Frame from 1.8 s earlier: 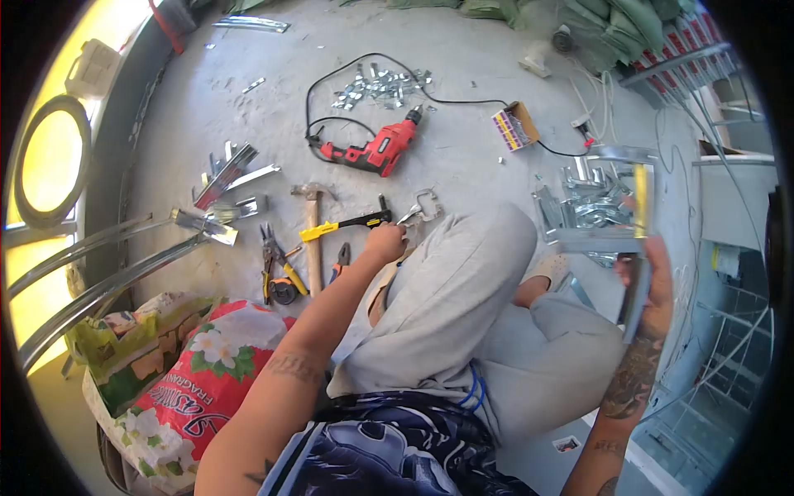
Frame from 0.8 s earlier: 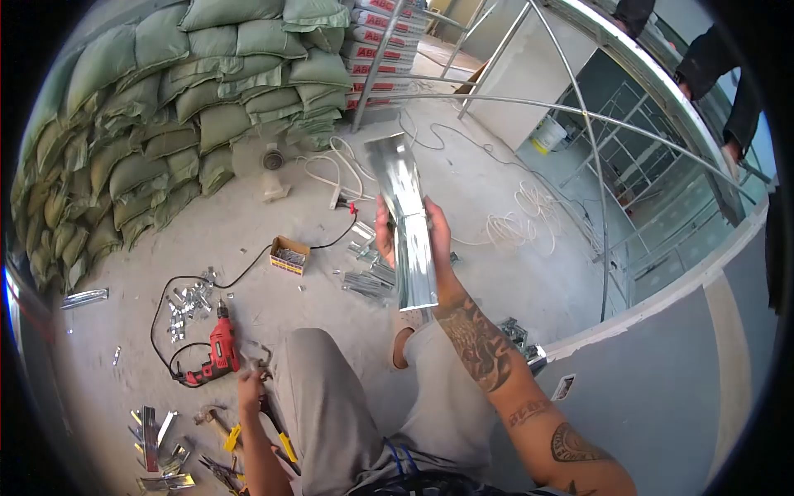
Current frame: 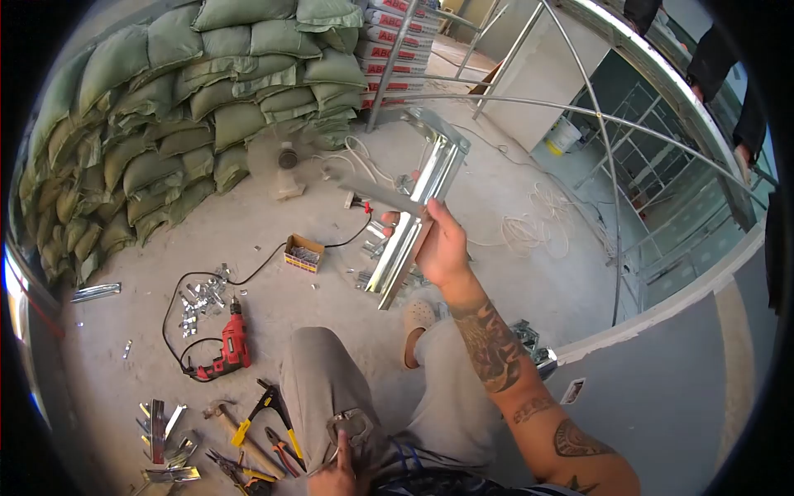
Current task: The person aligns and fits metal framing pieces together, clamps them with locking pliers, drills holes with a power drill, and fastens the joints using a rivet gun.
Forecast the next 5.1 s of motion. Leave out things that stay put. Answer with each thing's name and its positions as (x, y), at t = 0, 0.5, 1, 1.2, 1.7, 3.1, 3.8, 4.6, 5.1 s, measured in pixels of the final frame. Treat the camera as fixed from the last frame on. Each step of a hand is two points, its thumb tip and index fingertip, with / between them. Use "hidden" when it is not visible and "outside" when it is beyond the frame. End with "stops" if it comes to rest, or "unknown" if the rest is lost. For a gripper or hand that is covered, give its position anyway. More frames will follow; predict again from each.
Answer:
F-shaped metal framing assembly: (412, 211) (396, 256) (378, 280) (379, 290) (382, 319) (356, 245) (351, 268) (418, 215) (423, 219)
locking C-clamp pliers: (349, 436) (342, 436) (342, 436) (342, 436) (342, 436) (342, 436) (342, 436) (333, 437) (339, 366)
left hand: (363, 467)/(342, 438) (340, 308)/(367, 272) (331, 336)/(347, 314) (333, 338)/(346, 320) (314, 338)/(293, 287) (282, 247)/(287, 247) (309, 298)/(316, 270) (359, 461)/(319, 427) unknown
right hand: (437, 197)/(414, 177) (391, 302)/(365, 239) (375, 339)/(361, 309) (375, 332)/(352, 291) (378, 318)/(390, 324) (345, 298)/(355, 228) (345, 294)/(328, 255) (430, 199)/(412, 202) unknown

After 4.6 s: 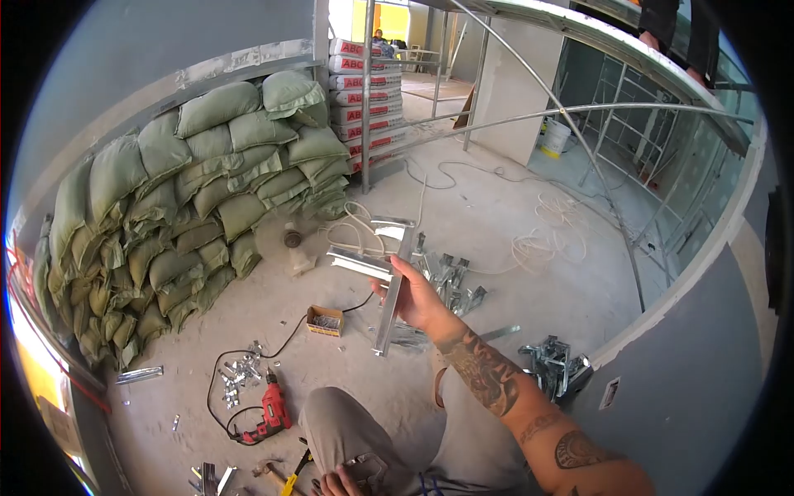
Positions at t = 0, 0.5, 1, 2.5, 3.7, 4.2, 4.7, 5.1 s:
F-shaped metal framing assembly: (390, 275) (398, 277) (405, 278) (371, 308) (370, 317) (371, 326) (349, 312) (293, 342)
locking C-clamp pliers: (357, 475) (350, 414) (344, 336) (361, 331) (368, 355) (376, 363) (368, 352) (326, 353)

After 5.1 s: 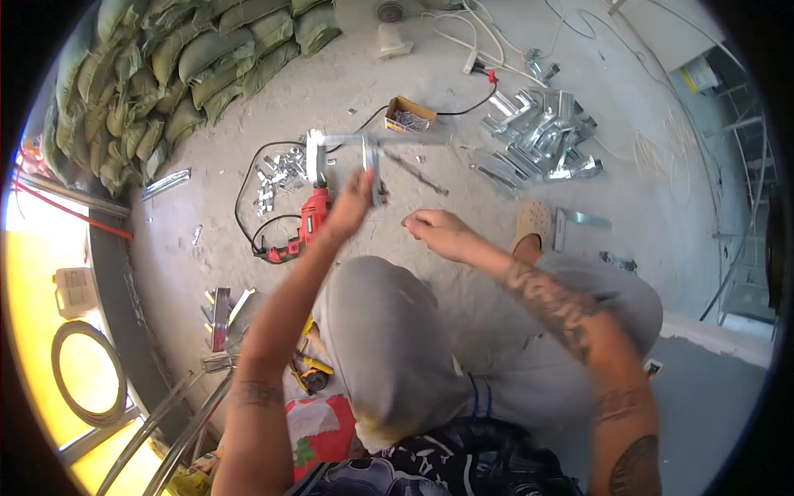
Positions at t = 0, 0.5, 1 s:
F-shaped metal framing assembly: (366, 144) (390, 208) (399, 229)
locking C-clamp pliers: (413, 172) (420, 202) (423, 211)
left hand: (374, 170)/(377, 176) (402, 242)/(399, 235) (313, 248)/(309, 208)
right hand: (410, 227)/(410, 228) (417, 230)/(423, 222) (422, 239)/(421, 235)

